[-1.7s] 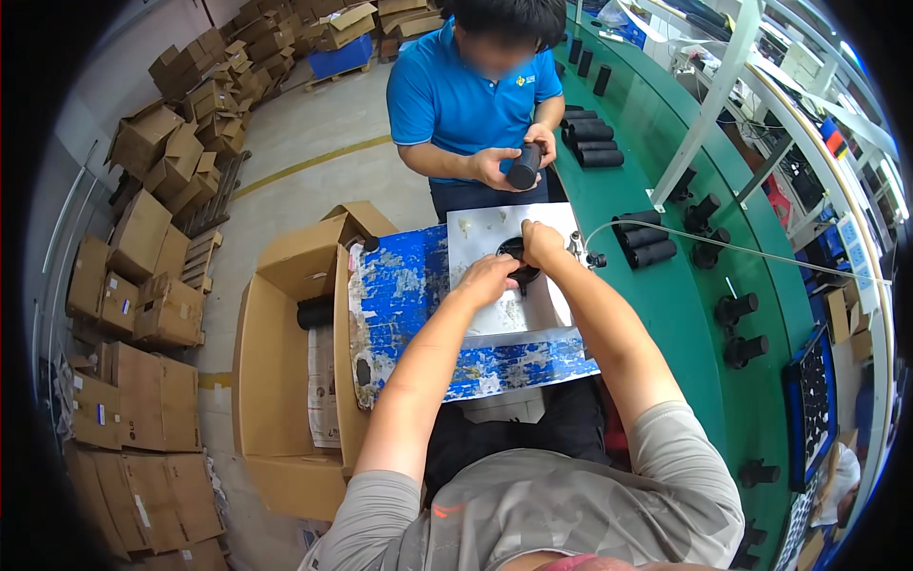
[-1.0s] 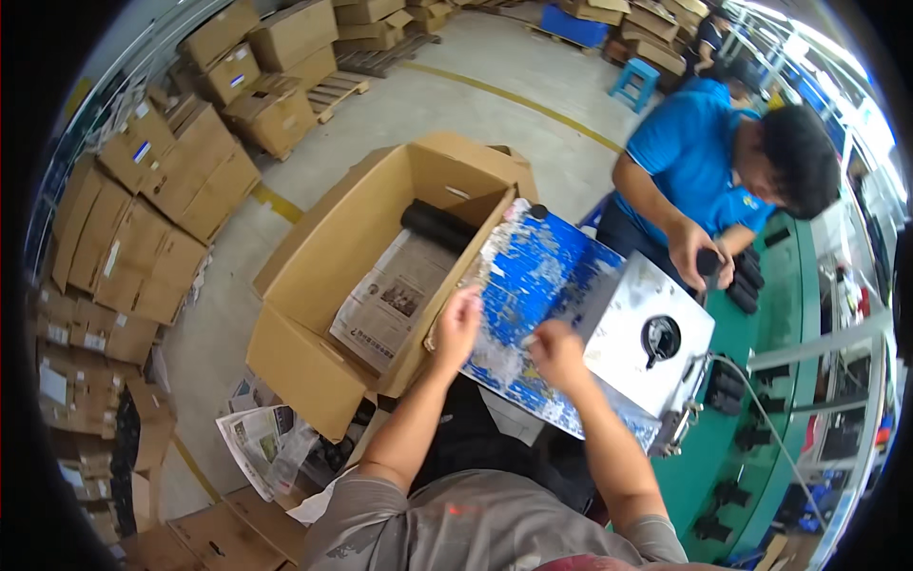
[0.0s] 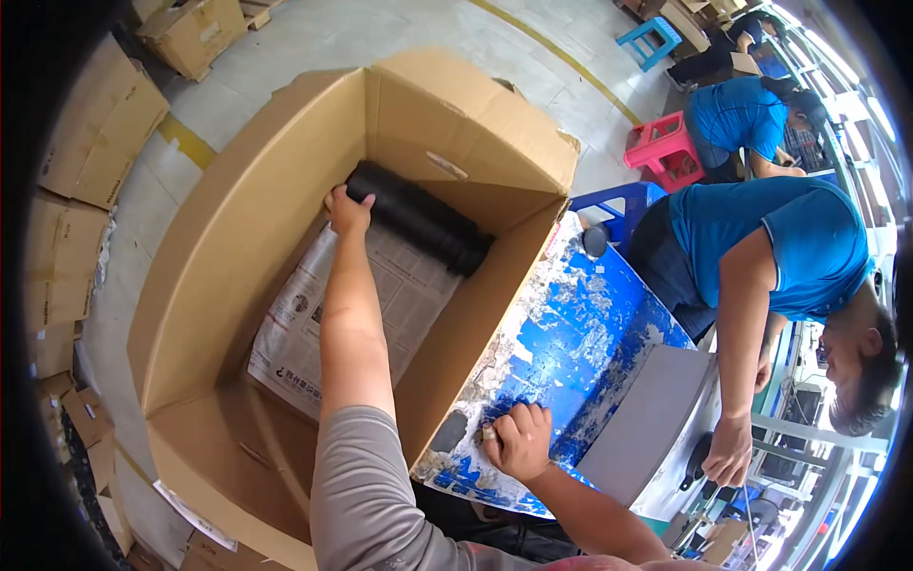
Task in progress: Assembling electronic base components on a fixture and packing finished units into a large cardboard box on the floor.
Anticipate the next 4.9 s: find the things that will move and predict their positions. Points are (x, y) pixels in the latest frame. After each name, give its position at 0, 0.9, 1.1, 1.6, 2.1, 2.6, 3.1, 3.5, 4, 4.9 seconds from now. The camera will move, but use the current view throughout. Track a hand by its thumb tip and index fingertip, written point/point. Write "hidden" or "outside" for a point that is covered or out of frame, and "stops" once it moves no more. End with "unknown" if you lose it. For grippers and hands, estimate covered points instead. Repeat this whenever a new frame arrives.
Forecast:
black plastic ring base: (357, 186) outside outside (628, 553) (699, 466) (688, 426) (687, 434) (692, 439) (683, 425) (699, 460)
left hand: (369, 200)/(341, 189) outside outside/(576, 557) (616, 540)/(623, 525) (675, 457)/(685, 434) (680, 418)/(689, 400) (670, 441)/(690, 393) (671, 443)/(692, 405) (666, 441)/(664, 442) (354, 240)/(336, 226)
right hand: (491, 432)/(500, 430) outside/(557, 555) (593, 564)/(589, 547) (625, 549)/(626, 541) (685, 477)/(701, 462) (682, 422)/(700, 410) (724, 438)/(725, 425) (679, 483)/(681, 474) (681, 407)/(690, 395) (490, 442)/(502, 439)

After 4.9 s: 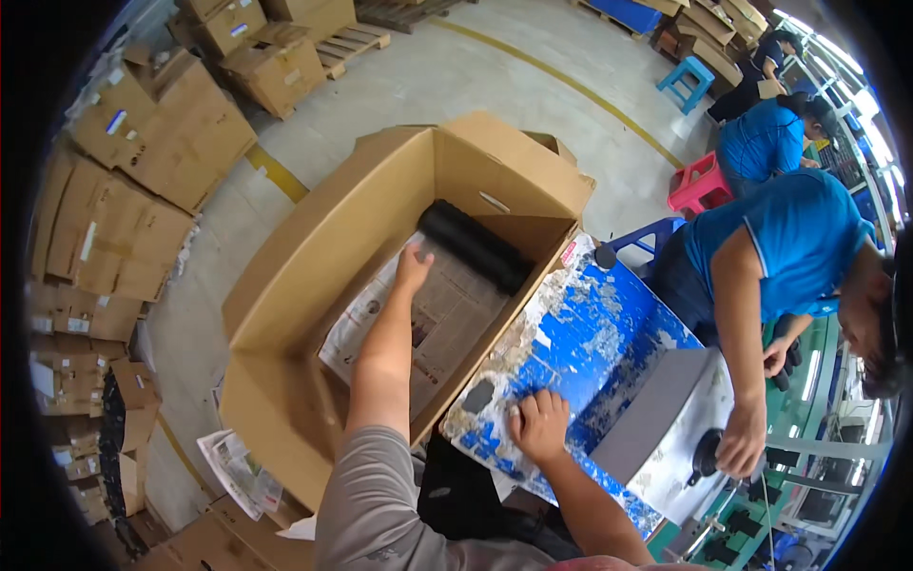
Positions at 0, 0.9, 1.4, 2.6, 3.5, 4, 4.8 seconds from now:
black plastic ring base: (431, 218) (490, 302) (593, 516) (699, 430) (697, 420) stops
left hand: (431, 255)/(418, 243) (462, 320)/(464, 293) (566, 517)/(571, 482) (694, 430)/(705, 408) (692, 426)/(710, 400) (691, 423)/(709, 401) (691, 431)/(707, 403)
right hand: (517, 414)/(528, 413) (517, 406)/(528, 401) (601, 520)/(606, 508) (705, 441)/(723, 436) (703, 430)/(720, 428) stops

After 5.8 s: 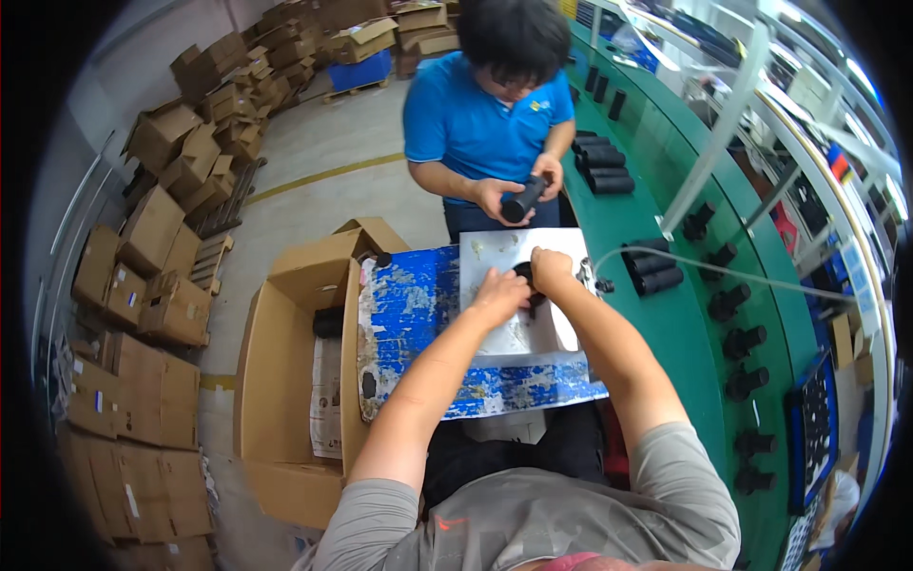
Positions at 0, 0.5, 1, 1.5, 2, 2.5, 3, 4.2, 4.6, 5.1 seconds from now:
black plastic ring base: hidden hidden (315, 329) (315, 326) (331, 355) (479, 401) (496, 396) (523, 280) stops
left hand: (522, 305)/(523, 300) (457, 332)/(450, 308) (326, 351)/(319, 351) (321, 325)/(316, 326) (341, 382)/(343, 370) (482, 404)/(476, 382) (495, 393)/(489, 372) (517, 285)/(507, 261) (527, 304)/(503, 265) (523, 301)/(531, 284)
right hand: (532, 278)/(539, 262) (508, 275)/(508, 262) (399, 393)/(399, 385) (408, 399)/(411, 390) (390, 343)/(386, 357) (491, 397)/(493, 387) (508, 388)/(513, 388) (534, 283)/(544, 261) (599, 272)/(596, 263) (543, 271)/(554, 255)

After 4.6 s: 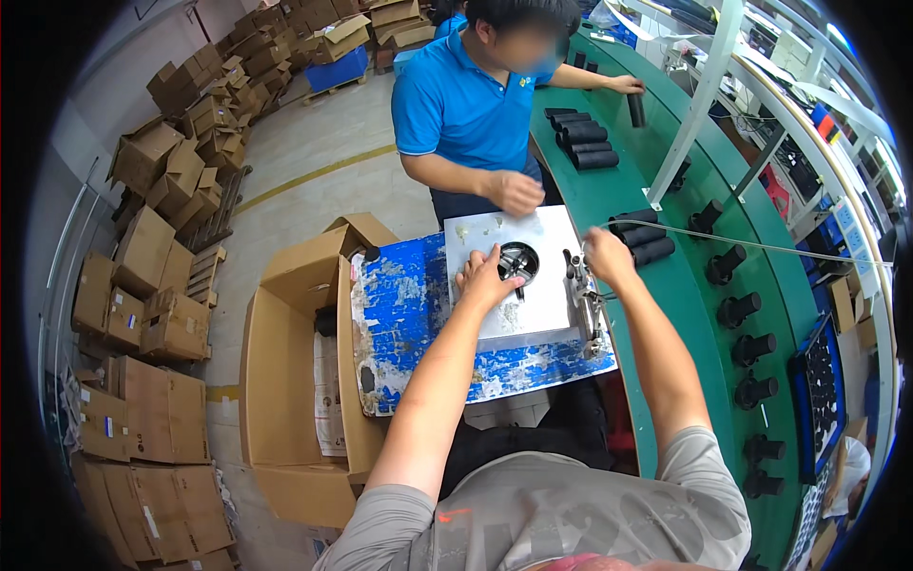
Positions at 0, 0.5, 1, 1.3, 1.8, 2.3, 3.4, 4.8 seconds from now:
black plastic ring base: hidden hidden hidden hidden (324, 326) (313, 331) (510, 377) (515, 264)
left hand: (522, 284)/(496, 247) (518, 282)/(524, 264) (513, 287)/(515, 283) (385, 349)/(383, 338) (331, 337)/(322, 338) (318, 334)/(313, 337) (510, 378)/(500, 356) (510, 264)/(499, 247)
right hand: (593, 248)/(589, 239) (535, 250)/(545, 234) (519, 258)/(524, 245) (422, 337)/(424, 330) (413, 374)/(411, 367) (412, 379)/(412, 372) (518, 377)/(522, 368) (524, 263)/(537, 243)

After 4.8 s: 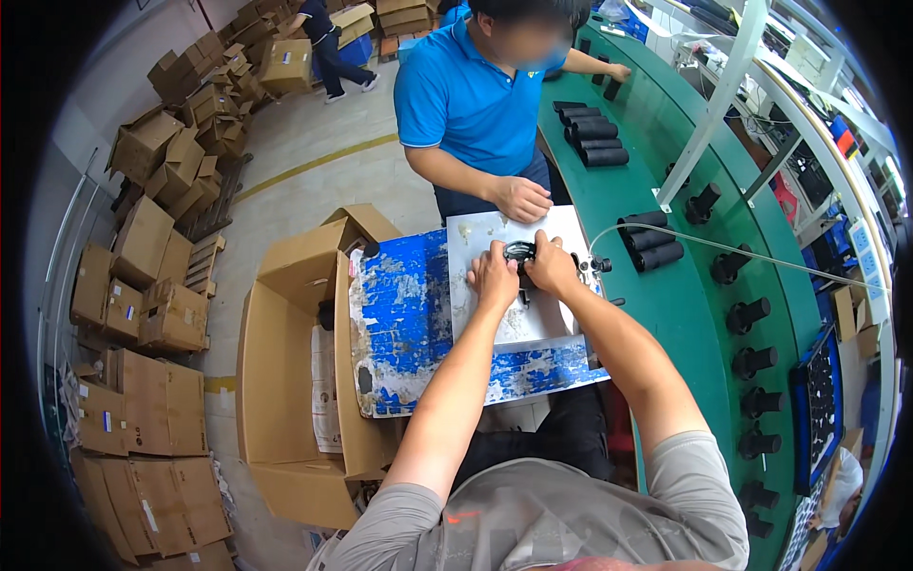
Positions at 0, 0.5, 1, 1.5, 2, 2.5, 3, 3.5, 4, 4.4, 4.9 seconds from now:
black plastic ring base: hidden hidden hidden hidden hidden (329, 318) (314, 327) (376, 392) (479, 382) (490, 378) (502, 362)
left hand: (514, 264)/(503, 247) (516, 286)/(492, 247) (518, 277)/(517, 247) (531, 285)/(525, 287) (362, 375)/(363, 365) (336, 330)/(327, 329) (327, 331)/(321, 333) (368, 415)/(357, 397) (467, 392)/(454, 360) (490, 378)/(480, 359) (497, 369)/(480, 339)
right hand: (528, 264)/(542, 243) (550, 240)/(550, 228) (591, 246)/(593, 235) (536, 251)/(535, 238) (397, 365)/(391, 359) (400, 380)/(400, 374) (405, 385)/(405, 376) (389, 360)/(395, 373) (492, 366)/(495, 368) (508, 364)/(504, 361) (505, 359)/(512, 351)

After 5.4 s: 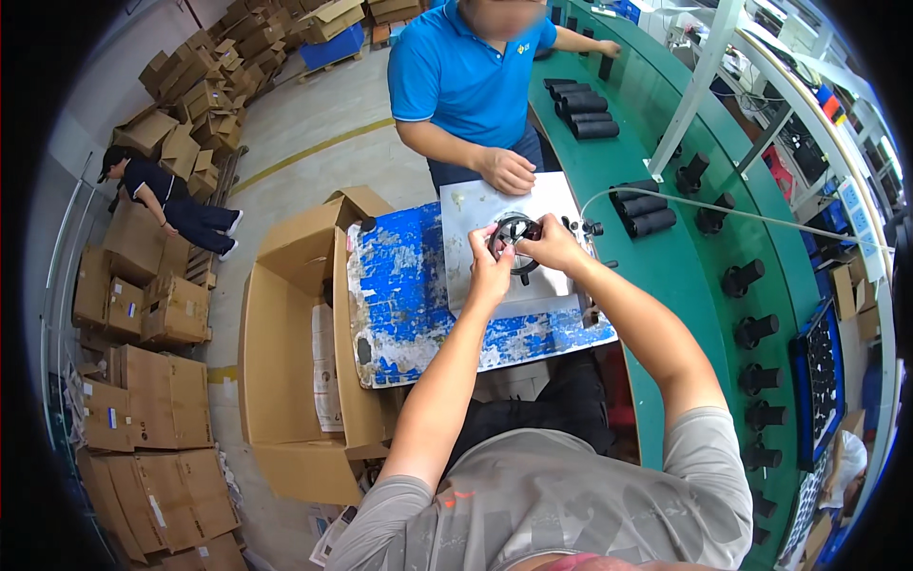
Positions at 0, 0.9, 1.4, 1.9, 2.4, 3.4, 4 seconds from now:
black plastic ring base: hidden hidden hidden hidden (291, 303) (306, 287) (404, 359)
left hand: (509, 246)/(492, 228) (517, 246)/(496, 218) (518, 245)/(501, 211) (525, 251)/(522, 250) (363, 308)/(362, 301) (323, 296)/(315, 295) (414, 384)/(383, 351)
right hand: (516, 247)/(540, 229) (530, 232)/(539, 215) (620, 246)/(618, 236) (531, 214)/(531, 204) (458, 312)/(458, 301) (408, 360)/(413, 351) (434, 358)/(432, 347)

